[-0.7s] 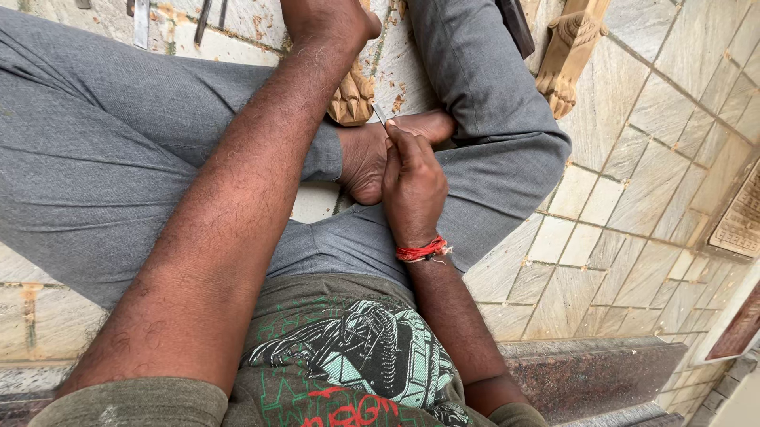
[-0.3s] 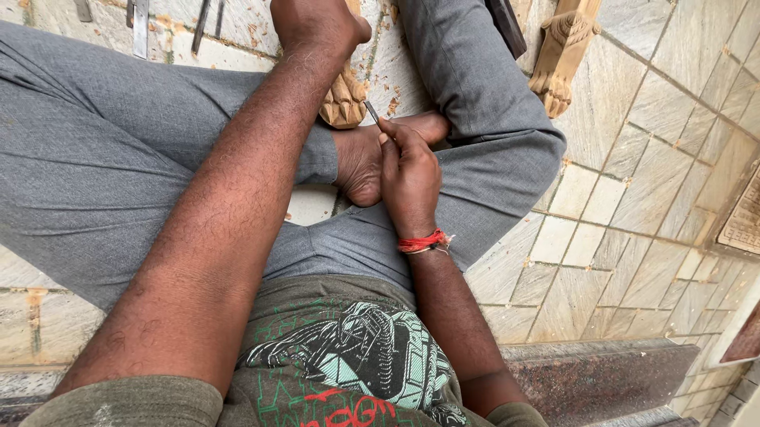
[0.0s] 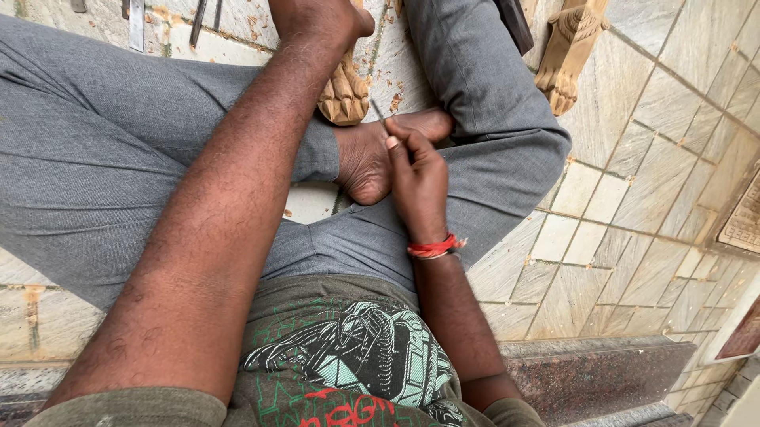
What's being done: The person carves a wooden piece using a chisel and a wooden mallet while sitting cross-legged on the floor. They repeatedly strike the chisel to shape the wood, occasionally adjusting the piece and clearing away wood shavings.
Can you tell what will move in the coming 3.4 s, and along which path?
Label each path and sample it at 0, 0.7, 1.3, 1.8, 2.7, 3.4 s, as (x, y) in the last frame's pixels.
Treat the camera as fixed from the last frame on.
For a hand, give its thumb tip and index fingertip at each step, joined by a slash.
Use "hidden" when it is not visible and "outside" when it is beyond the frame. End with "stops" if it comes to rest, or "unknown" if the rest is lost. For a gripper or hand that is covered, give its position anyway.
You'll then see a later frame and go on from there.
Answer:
carved wooden lion-paw leg: (344, 74) (343, 70) outside (264, 40) (342, 142) (344, 128)
small metal chisel: (380, 117) (379, 131) (424, 102) (396, 48) (384, 29) (391, 21)
left hand: (368, 19)/(333, 9) (366, 22)/(328, 7) (319, 25)/outside (275, 50)/(251, 30) outside outside
right hand: (394, 138)/(392, 120) (395, 146)/(390, 128) (418, 134)/(422, 108) (395, 67)/(411, 38) (340, 89)/(350, 31) (397, 71)/(406, 43)

